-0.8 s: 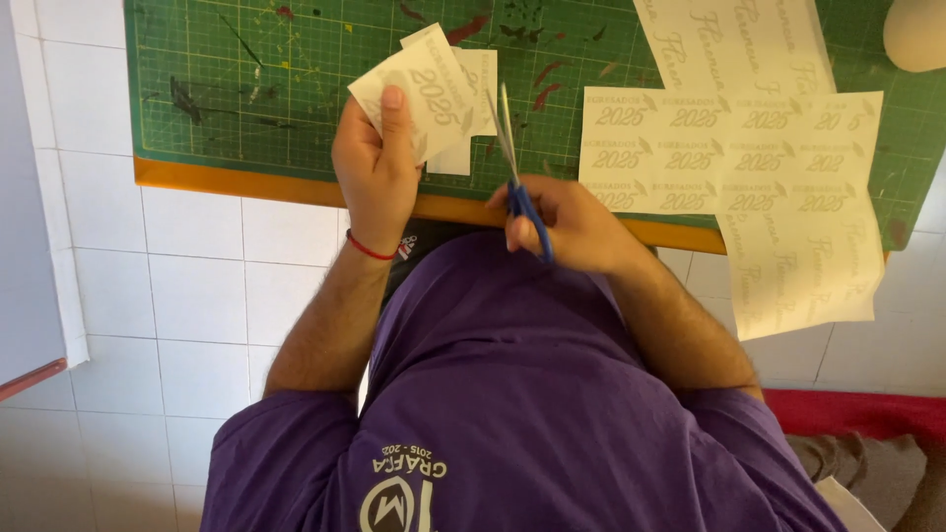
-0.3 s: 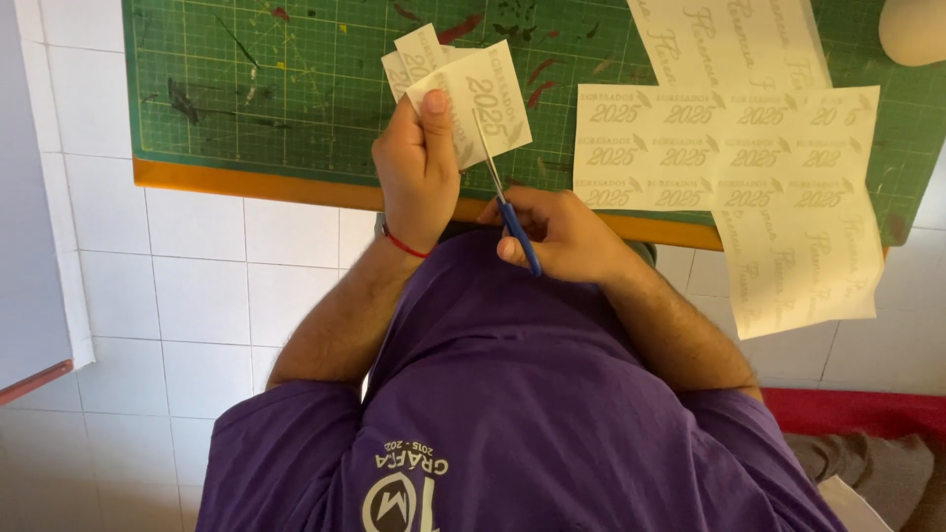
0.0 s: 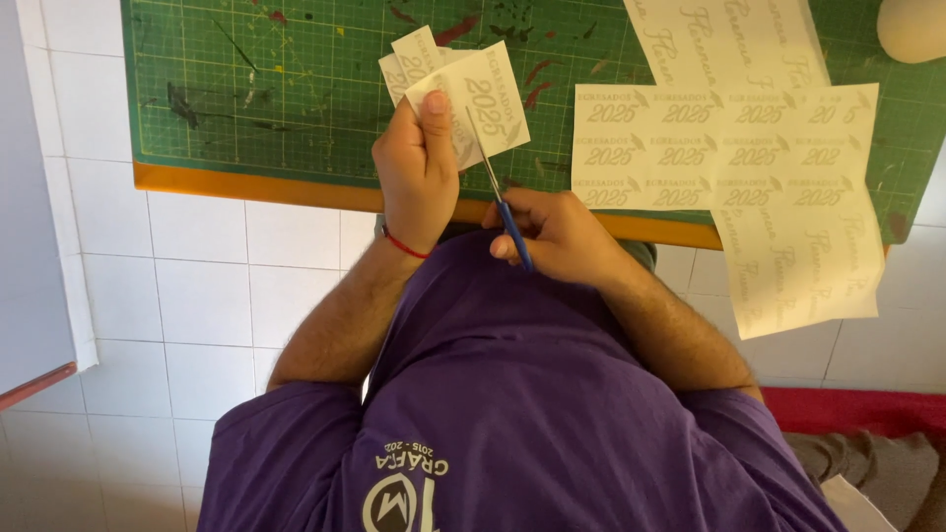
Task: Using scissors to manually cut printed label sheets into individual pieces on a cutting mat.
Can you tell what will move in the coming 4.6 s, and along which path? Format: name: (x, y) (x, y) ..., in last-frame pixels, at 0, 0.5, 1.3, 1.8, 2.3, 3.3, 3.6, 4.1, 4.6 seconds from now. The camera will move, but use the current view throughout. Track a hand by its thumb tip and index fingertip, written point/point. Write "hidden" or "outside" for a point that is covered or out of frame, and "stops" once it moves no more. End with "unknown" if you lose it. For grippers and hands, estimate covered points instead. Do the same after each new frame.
blue-handled scissors: (498, 197) (483, 181) (549, 237) (662, 249) (638, 256) (563, 236) (566, 229) (566, 222) (580, 219)
large Egresados 2025 label sheet: (721, 146) (721, 146) (721, 146) (721, 146) (699, 44) (631, 54) (665, 71) (691, 90) (671, 110)
small 2025 label piece: (448, 121) (435, 124) (442, 106) (487, 84) stops
left hand: (437, 104)/(447, 133) (437, 110)/(440, 144) (491, 133)/(409, 75) (608, 187)/(623, 54) (550, 77)/(578, 24) (469, 21)/(474, 11) (466, 32)/(463, 26) (492, 54)/(487, 47) (516, 80)/(513, 74)
right hand: (488, 247)/(491, 233) (467, 218)/(473, 216) (545, 280)/(525, 262) (639, 290)/(625, 259) (617, 299)/(605, 267) (561, 269)/(537, 257) (559, 270)/(535, 242) (550, 263)/(540, 234) (557, 263)/(555, 243)

